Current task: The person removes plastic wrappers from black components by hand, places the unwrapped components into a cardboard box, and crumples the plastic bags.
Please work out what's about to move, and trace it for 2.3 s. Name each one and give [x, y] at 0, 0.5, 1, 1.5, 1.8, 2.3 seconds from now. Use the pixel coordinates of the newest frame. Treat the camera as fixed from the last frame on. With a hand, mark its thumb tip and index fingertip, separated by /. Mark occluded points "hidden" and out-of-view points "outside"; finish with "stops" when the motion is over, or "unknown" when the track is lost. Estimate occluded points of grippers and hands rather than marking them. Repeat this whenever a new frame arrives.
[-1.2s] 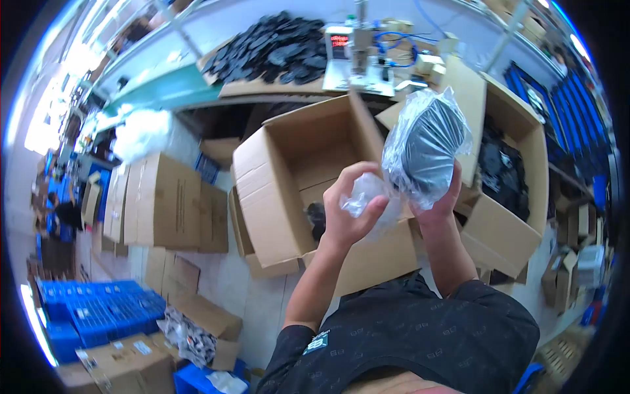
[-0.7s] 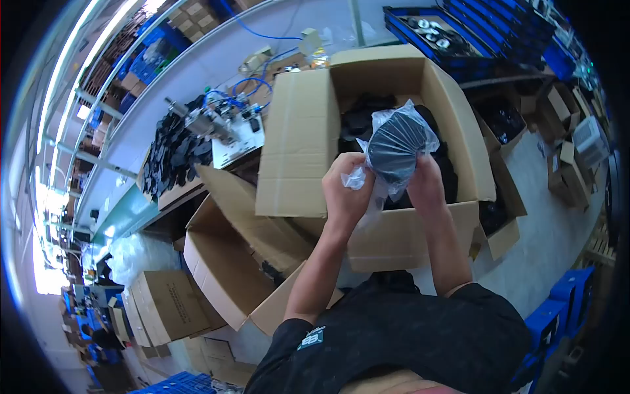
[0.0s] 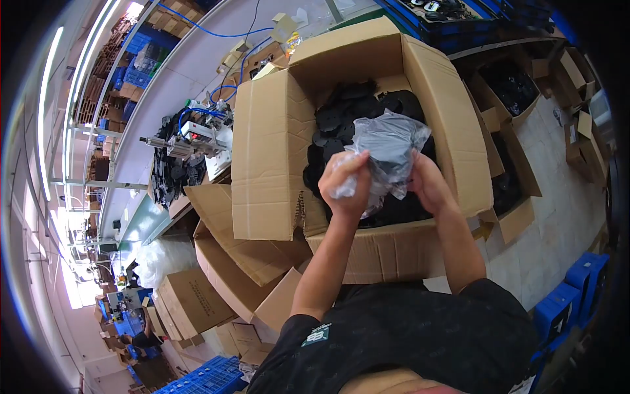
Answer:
crumpled clear plastic bag: [349, 187] [356, 187] [320, 237] [339, 318] [312, 304] [240, 322]
stack of black flat components: [388, 148] [360, 150] [360, 150] [360, 150] [360, 150] hidden
clear plastic wrapper: [390, 153] [377, 131] [377, 131] [390, 133] [386, 127] [278, 291]
left hand: [365, 162]/[367, 153] [349, 174]/[351, 169] [309, 228]/[301, 227] [344, 323]/[342, 317] [318, 301]/[316, 286] [252, 316]/[244, 308]
right hand: [416, 148]/[397, 151] [373, 195]/[373, 150] [356, 156]/[348, 143] [364, 147]/[363, 140] [363, 122]/[363, 118] [237, 319]/[231, 319]

